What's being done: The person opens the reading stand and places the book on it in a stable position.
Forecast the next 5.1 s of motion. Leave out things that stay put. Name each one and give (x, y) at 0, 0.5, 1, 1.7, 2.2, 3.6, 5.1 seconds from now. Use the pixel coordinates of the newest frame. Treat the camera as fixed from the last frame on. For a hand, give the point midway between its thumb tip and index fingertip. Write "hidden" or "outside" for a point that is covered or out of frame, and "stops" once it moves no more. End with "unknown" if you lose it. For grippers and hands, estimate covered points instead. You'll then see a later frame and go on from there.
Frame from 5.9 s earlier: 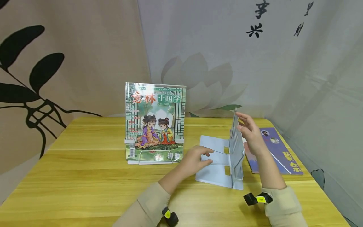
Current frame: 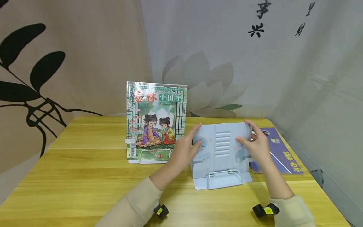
light blue folding reading stand: (222, 154) (219, 143) (217, 137) stops
left hand: (198, 132) (198, 123) (197, 117) (198, 127) (210, 145) (251, 160) (254, 162)
right hand: (237, 129) (234, 121) (232, 116) (234, 119) (248, 136) (283, 152) (282, 154)

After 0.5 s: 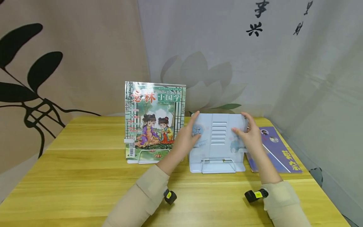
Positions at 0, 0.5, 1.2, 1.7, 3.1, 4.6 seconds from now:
light blue folding reading stand: (218, 143) (216, 136) stops
left hand: (197, 123) (195, 117) (197, 126) (209, 144) (250, 159) (253, 162)
right hand: (233, 120) (231, 115) (233, 119) (247, 135) (282, 151) (280, 153)

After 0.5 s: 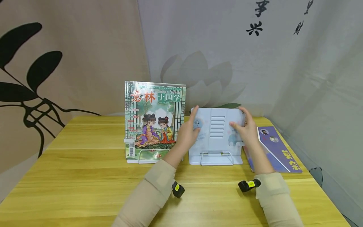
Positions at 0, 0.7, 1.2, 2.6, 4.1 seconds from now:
left hand: (195, 117) (197, 126) (209, 144) (250, 159) (253, 161)
right hand: (231, 115) (233, 119) (247, 135) (282, 150) (280, 153)

